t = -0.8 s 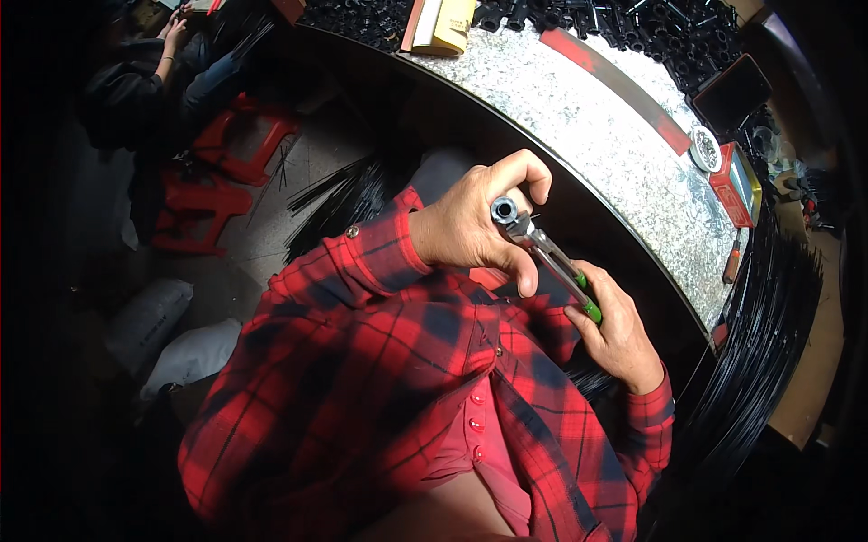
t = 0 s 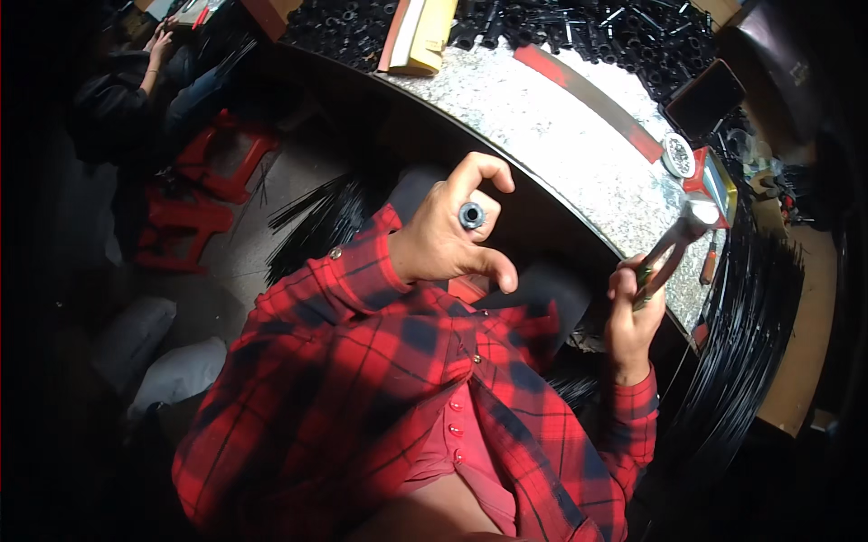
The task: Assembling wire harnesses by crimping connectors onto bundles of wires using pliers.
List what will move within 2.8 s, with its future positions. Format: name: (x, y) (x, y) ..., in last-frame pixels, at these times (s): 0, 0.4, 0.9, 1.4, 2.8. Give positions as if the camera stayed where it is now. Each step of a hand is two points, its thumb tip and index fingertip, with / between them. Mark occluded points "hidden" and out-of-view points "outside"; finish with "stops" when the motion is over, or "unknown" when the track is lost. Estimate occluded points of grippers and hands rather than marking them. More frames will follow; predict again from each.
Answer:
green-handled metal pliers: (670, 253) (694, 143) (655, 116) (685, 103) (628, 187)
black tubular connector: (471, 215) (461, 235) (452, 229) (459, 223) (475, 213)
left hand: (516, 290)/(499, 191) (491, 324)/(499, 203) (484, 312)/(489, 199) (495, 304)/(503, 190) (527, 282)/(523, 156)
right hand: (612, 273)/(619, 264) (699, 181)/(699, 179) (680, 152)/(683, 152) (671, 141)/(669, 146) (539, 217)/(535, 216)

